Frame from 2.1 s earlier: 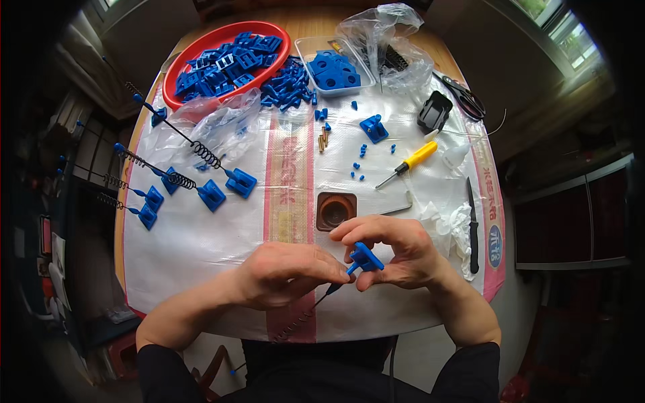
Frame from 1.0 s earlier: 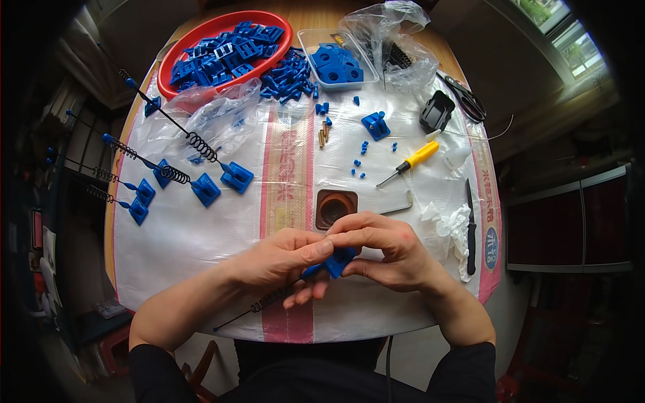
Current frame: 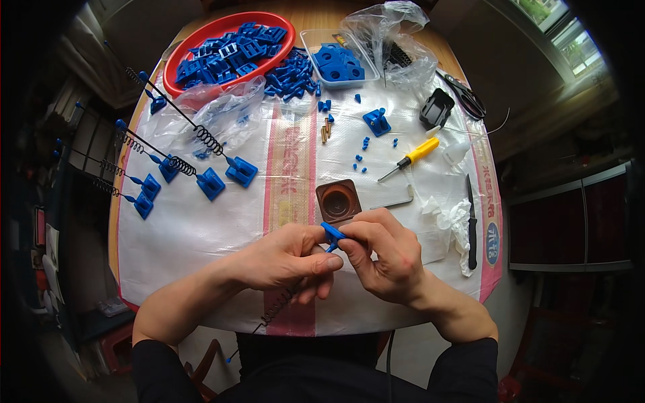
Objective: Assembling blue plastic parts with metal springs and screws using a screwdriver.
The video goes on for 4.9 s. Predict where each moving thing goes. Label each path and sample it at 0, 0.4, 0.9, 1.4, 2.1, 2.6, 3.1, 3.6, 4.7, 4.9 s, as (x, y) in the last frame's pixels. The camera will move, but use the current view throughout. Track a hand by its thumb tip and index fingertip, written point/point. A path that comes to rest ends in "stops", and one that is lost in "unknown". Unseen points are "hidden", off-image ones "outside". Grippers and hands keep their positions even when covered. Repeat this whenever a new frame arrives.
blue plastic mounting base: (333, 233) (351, 220) (347, 232) (344, 231) (334, 218) (312, 193) (304, 189) stops
black spring antenna with blue ends: (280, 305) (313, 311) (266, 237) (242, 260) (221, 171) (240, 140) (214, 169) (227, 194) (261, 129) (311, 110)
yellow-handled screwdriver: (412, 157) (412, 157) (412, 157) (412, 157) (412, 161) (415, 157) (392, 200) (383, 208) (381, 201) (379, 195)
left hand: (340, 258)/(346, 258) (334, 248)/(337, 226) (337, 243)/(339, 230) (338, 249)/(332, 231) (326, 220)/(331, 200) (301, 191)/(309, 179) (293, 193)/(297, 178) (297, 198)/(298, 186) (300, 194)/(303, 180) (299, 192)/(298, 176)
right hand: (343, 241)/(347, 230) (361, 217)/(362, 221) (351, 227)/(348, 228) (352, 229)/(348, 212) (433, 166)/(422, 154) (420, 172)/(421, 155) (402, 208)/(412, 193) (393, 219)/(403, 201) (397, 206)/(404, 180) (397, 202)/(404, 174)

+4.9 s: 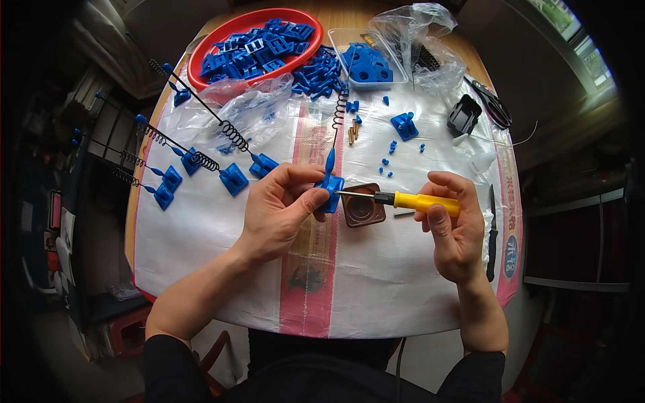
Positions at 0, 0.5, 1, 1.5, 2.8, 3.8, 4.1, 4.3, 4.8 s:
blue plastic mounting base: (330, 193) (330, 187) (324, 179) (329, 181) (325, 180) (329, 185) (327, 181) (325, 178) (318, 170)
yellow-handled screwdriver: (404, 200) (401, 202) (393, 203) (399, 194) (394, 194) (401, 195) (397, 197) (400, 193) (408, 182)
left hand: (324, 193)/(323, 177) (328, 197)/(327, 167) (320, 187)/(316, 171) (322, 188)/(319, 175) (319, 184)/(318, 173) (316, 178)/(324, 175) (314, 174)/(321, 173) (313, 174)/(319, 172) (305, 169)/(305, 165)
right hand: (422, 210)/(430, 181) (428, 198)/(430, 179) (421, 207)/(422, 185) (423, 205)/(429, 175) (416, 208)/(423, 173) (417, 202)/(419, 183) (404, 213)/(411, 197) (408, 205)/(417, 193) (415, 195)/(424, 187)

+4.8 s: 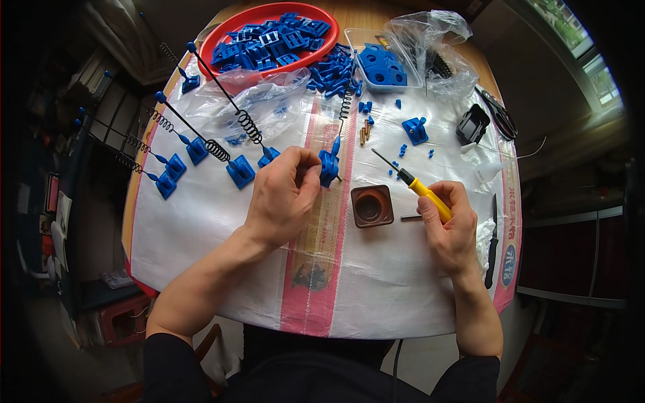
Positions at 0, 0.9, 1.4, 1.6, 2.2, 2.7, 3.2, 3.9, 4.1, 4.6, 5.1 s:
blue plastic mounting base: (328, 168) hidden hidden hidden (319, 189) stops
black spring antenna with blue ends: (346, 105) (327, 112) (332, 114) (332, 114) (332, 114) (332, 114) (331, 120) (264, 210) (200, 237) (181, 210) (192, 198)
yellow-handled screwdriver: (416, 186) (420, 189) (423, 186) (423, 184) (426, 182) (446, 184) (440, 185) stops
left hand: (315, 167)/(314, 163) (322, 177)/(326, 170) (347, 154)/(352, 148) (333, 174)/(338, 165) (361, 134)/(361, 126) (315, 177)/(325, 145) (314, 185)/(322, 171) (209, 249)/(216, 247) (167, 273)/(173, 274) (165, 254)/(165, 241) (192, 229)/(184, 211)
right hand: (422, 199)/(431, 192) (428, 199)/(436, 193) (430, 194)/(439, 191) (431, 194)/(438, 190) (433, 191)/(441, 189) (448, 197)/(452, 185) (446, 199)/(449, 188) stops

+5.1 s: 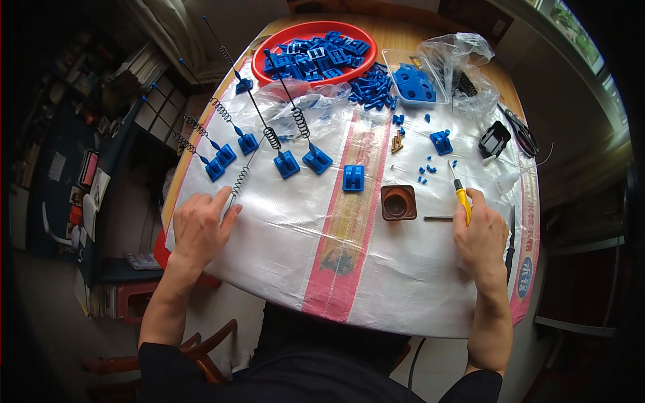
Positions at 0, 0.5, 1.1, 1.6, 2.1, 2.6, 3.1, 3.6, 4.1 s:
yellow-handled screwdriver: (462, 195) (465, 190) (435, 200) (440, 207) (434, 212) (428, 212) (430, 217) (437, 203) (436, 200)
blue plastic mounting base: (317, 160) (317, 160) (335, 156) (382, 163) (377, 167) (373, 165) (374, 175) stops
black spring antenna with blue ends: (300, 123) (300, 123) (321, 119) (324, 113) (331, 106) (343, 116) (363, 132) (358, 128) (333, 128)
left hand: (235, 209)/(231, 192) (318, 170)/(301, 143) (328, 149)/(322, 144) (365, 167)/(369, 153) (364, 174)/(370, 159) (363, 177)/(372, 163) (367, 185)/(375, 175) (365, 184)/(375, 177) (366, 182)/(371, 172)
right hand: (464, 207)/(470, 194) (466, 204)/(472, 188) (444, 217)/(448, 201) (443, 225)/(456, 209) (438, 231)/(450, 214) (430, 233)/(444, 210) (434, 228)/(439, 210) (450, 215)/(461, 192) (452, 214)/(460, 189)

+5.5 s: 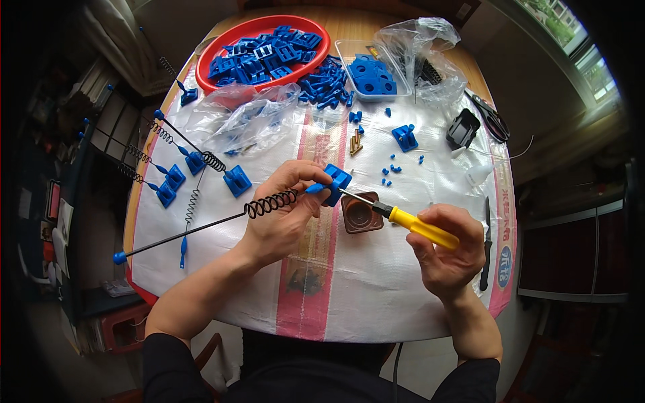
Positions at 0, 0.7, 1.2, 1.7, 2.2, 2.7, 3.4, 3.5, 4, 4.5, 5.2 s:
yellow-handled screwdriver: (400, 217) (384, 234) (387, 231) (397, 222) (382, 211) (367, 201) (382, 185) (392, 175) (389, 163) (411, 157) (445, 148)
blue plastic mounting base: (335, 184) (332, 181) (331, 180) (334, 183) (335, 185) (330, 177) (325, 174) (324, 173) (347, 151) (368, 153) (410, 127)
black spring antenna with blue ends: (271, 204) (248, 203) (244, 204) (250, 207) (258, 195) (259, 191) (265, 192) (269, 192) (282, 108) (308, 83) (270, 221)
small brass screw: hidden hidden hidden hidden hidden hidden (358, 171) (370, 165) (362, 171) (354, 176) (354, 176)
left hand: (324, 194)/(327, 178) (320, 190)/(322, 178) (318, 189)/(319, 177) (323, 191)/(322, 179) (324, 190)/(322, 178) (323, 185)/(318, 175) (318, 181)/(316, 170) (316, 178)/(314, 169) (342, 137)/(336, 139) (355, 134)/(347, 134) (239, 267)/(235, 263)
right hand: (405, 239)/(437, 211) (378, 273)/(398, 240) (384, 269)/(414, 238) (406, 255)/(427, 228) (375, 208)/(383, 199) (336, 194)/(346, 189) (365, 179)/(375, 179) (381, 170)/(389, 170) (364, 169)/(364, 147) (377, 157)/(376, 147) (416, 136)/(424, 125)

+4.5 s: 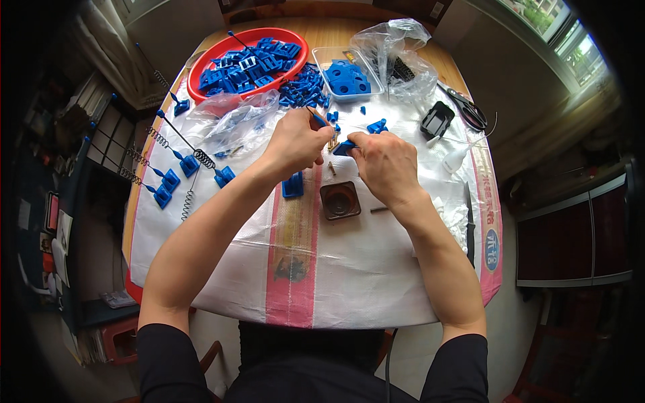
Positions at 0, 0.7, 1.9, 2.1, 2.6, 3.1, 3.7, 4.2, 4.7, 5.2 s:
yellow-handled screwdriver: (382, 147) (412, 134) (450, 187) (451, 187) (451, 191) (390, 212) hidden hidden (409, 199) (411, 199)
blue plastic mounting base: (345, 148) (378, 119) (420, 167) (422, 167) (422, 170) (357, 202) (370, 177) (377, 183) (385, 179) (388, 179)
black spring antenna with blue ends: (288, 89) (256, 213) (192, 204) (191, 198) (187, 202) stops
left hand: (331, 132)/(325, 133) (229, 258)/(226, 253) (188, 261)/(171, 240) (188, 246)/(176, 236) (188, 265)/(176, 267) (325, 290)/(316, 276) (279, 194)/(287, 160) (258, 256)/(259, 237) (180, 247)/(176, 244) (174, 248)/(169, 244)
right hand: (353, 152)/(352, 142) (383, 127)/(391, 116) (424, 173)/(430, 158) (425, 173)/(430, 158) (424, 176)/(430, 161) (369, 203)/(365, 187) (374, 189)/(381, 173) (377, 198)/(385, 181) (384, 193)/(389, 178) (385, 194)/(393, 180)

